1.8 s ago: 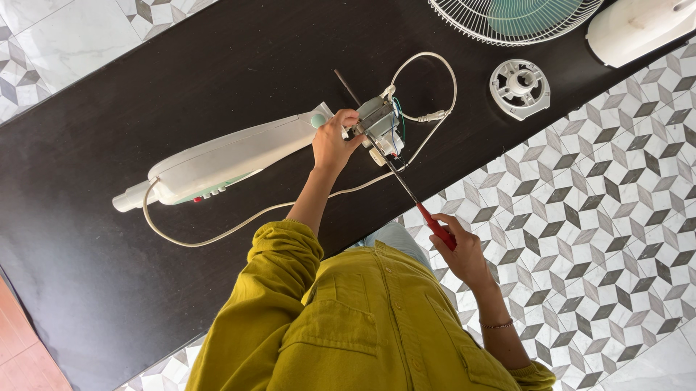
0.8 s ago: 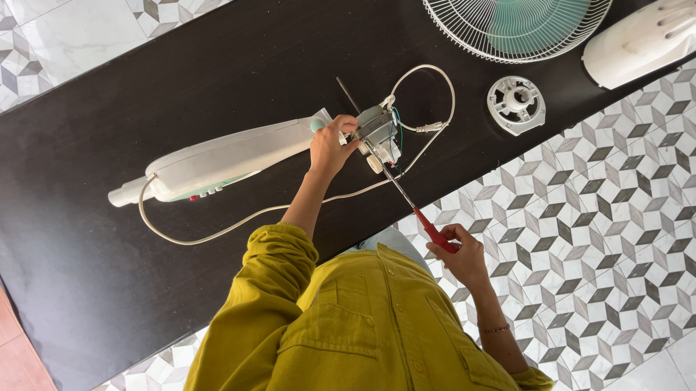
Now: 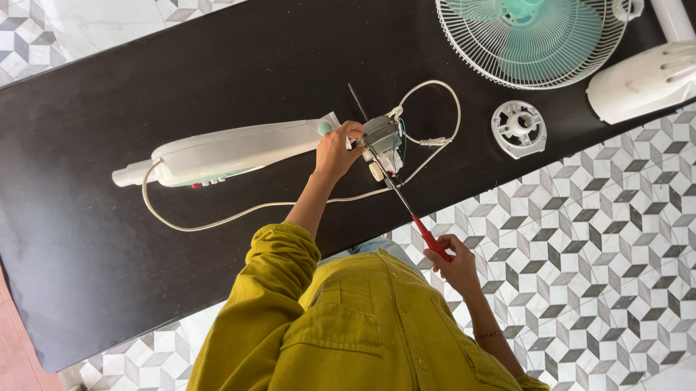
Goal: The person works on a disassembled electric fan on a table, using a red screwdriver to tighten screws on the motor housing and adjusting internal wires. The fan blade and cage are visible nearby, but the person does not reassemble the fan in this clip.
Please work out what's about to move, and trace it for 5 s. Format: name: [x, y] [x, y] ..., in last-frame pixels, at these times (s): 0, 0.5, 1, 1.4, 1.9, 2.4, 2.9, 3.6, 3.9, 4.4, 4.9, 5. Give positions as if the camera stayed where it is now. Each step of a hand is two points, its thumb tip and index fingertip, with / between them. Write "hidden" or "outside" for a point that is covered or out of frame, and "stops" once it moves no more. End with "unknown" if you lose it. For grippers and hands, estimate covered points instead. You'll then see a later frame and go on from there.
right hand: [429, 251]/[436, 244] [427, 247]/[426, 249] [427, 250]/[431, 244] [416, 253]/[421, 244] [420, 252]/[427, 245] [420, 249]/[424, 249] [427, 244]/[427, 241] stops

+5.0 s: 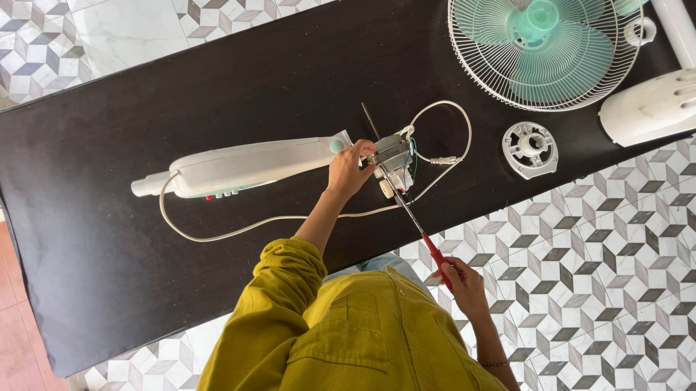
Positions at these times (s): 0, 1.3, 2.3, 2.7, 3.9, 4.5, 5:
right hand: [442, 264]/[438, 259] [443, 261]/[433, 264] [445, 266]/[433, 275] [436, 269]/[443, 264] stops

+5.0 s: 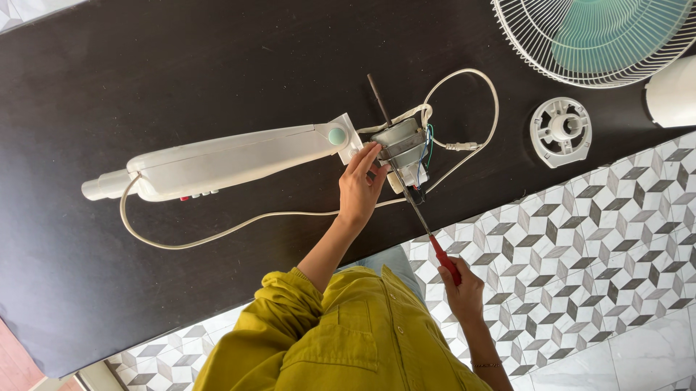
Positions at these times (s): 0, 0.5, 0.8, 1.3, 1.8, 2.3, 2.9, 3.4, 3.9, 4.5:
red-handled screwdriver: [431, 235] [431, 235] [431, 234] [437, 245] [437, 256] [439, 257] [431, 260] [432, 254] [431, 249] [435, 255]
white fan stand with motor and cord: [268, 151] [267, 154] [264, 160] [263, 186] [264, 200] [263, 202] [262, 204] [266, 196] [264, 196] [271, 197]
left hand: [388, 165]/[380, 145] [393, 157]/[372, 128] [378, 151]/[380, 121] [376, 149]/[384, 117] [372, 141]/[381, 121] [373, 142]/[382, 123] [372, 145]/[383, 127] [360, 137]/[365, 110] [363, 152]/[376, 118] [378, 157]/[381, 119]
right hand: [440, 266]/[446, 262] [441, 266]/[447, 260] [441, 263]/[447, 257] [442, 266]/[449, 260] [438, 273]/[442, 270] [443, 273]/[440, 279] [443, 274]/[434, 290] [434, 277]/[441, 266] [436, 268]/[438, 265] [442, 274]/[435, 280]

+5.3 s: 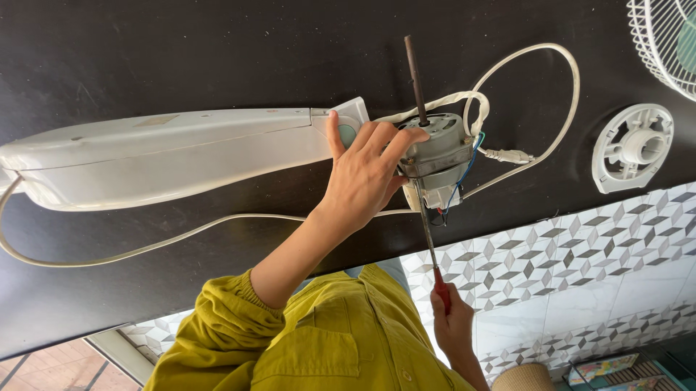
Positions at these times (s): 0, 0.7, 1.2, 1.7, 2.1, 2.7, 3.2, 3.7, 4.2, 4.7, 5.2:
red-handled screwdriver: [436, 268] [436, 267] [432, 268] [486, 264] [545, 203] [566, 187] [548, 158] [561, 192] stops
white fan stand with motor and cord: [239, 146] [238, 150] [247, 154] [220, 318] [220, 318] [220, 318] [220, 318] [220, 318] [220, 318] [220, 318] [191, 288]
left hand: [402, 179]/[421, 134] [404, 177]/[426, 132] [407, 180]/[427, 134] [392, 167]/[410, 129] [395, 270]/[380, 278] [375, 272]/[362, 264] [413, 272]/[357, 270] [498, 321]/[499, 264] [362, 204]/[347, 170] [329, 129]/[325, 55] [378, 158]/[400, 101]
right hand: [434, 293]/[433, 295] [435, 290]/[434, 305] [431, 293]/[424, 301] [477, 299]/[464, 284] [520, 245]/[539, 229] [537, 235]/[554, 216] [531, 211]/[560, 187] [546, 264]/[446, 240] [474, 187]/[486, 155] [464, 137]/[467, 87] [434, 136]/[424, 78]

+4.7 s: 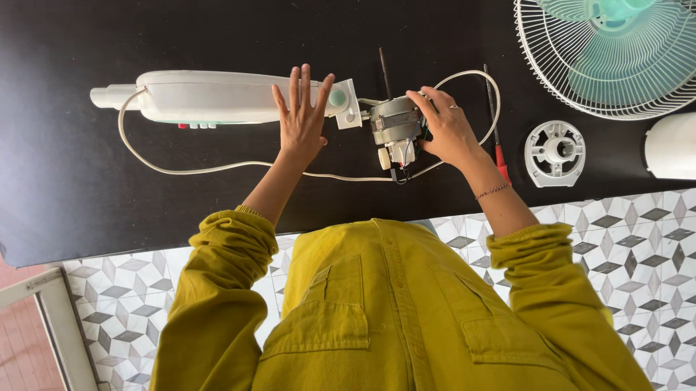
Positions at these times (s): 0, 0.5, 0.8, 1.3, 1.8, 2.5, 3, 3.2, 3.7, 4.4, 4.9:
white fan stand with motor and cord: [261, 98] [253, 86] [249, 85] [244, 91] [250, 111] [251, 119] [229, 108] [230, 110] [238, 116] [243, 120] [242, 120]
left hand: [328, 143]/[332, 77] [360, 158]/[373, 100] [316, 134]/[320, 64] [310, 119]/[320, 79] [296, 132]/[313, 93] [295, 135]/[315, 108] [304, 141]/[313, 108] [313, 151]/[321, 75] [375, 166]/[374, 90] [378, 156]/[379, 89] [372, 159]/[376, 93]
right hand: [418, 142]/[410, 92] [398, 142]/[388, 98] [397, 142]/[388, 99] [403, 140]/[389, 94] [403, 135]/[391, 88] [403, 124]/[388, 96] [401, 128]/[384, 101] [402, 127]/[386, 99] [402, 125]/[388, 100] [399, 112]/[387, 102] [410, 104]/[409, 74]

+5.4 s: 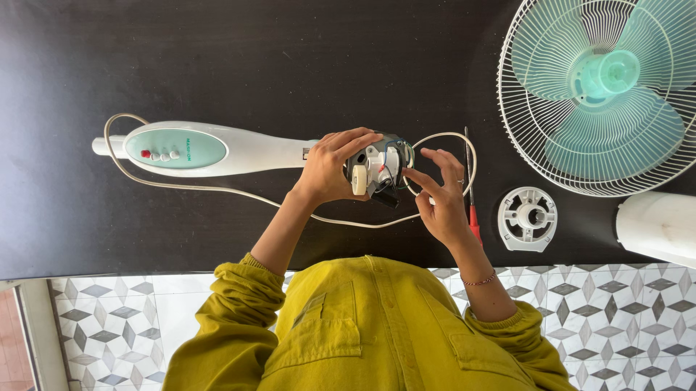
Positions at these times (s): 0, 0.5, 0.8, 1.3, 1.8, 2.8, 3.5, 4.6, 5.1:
red-handled screwdriver: [472, 206] [472, 206] [480, 205] [508, 214] [486, 214] [366, 213] [362, 211] [353, 227] [338, 222]
left hand: [368, 194]/[378, 136] [366, 193]/[378, 135] [367, 193]/[382, 137] [369, 196]/[383, 141] [370, 199]/[381, 149] [369, 199]/[380, 147] [370, 200]/[379, 147] [370, 200]/[381, 146] [371, 199]/[374, 154]
right hand: [426, 190]/[405, 171] [443, 199]/[443, 178] [461, 253]/[484, 242] [508, 271]/[528, 259] unknown

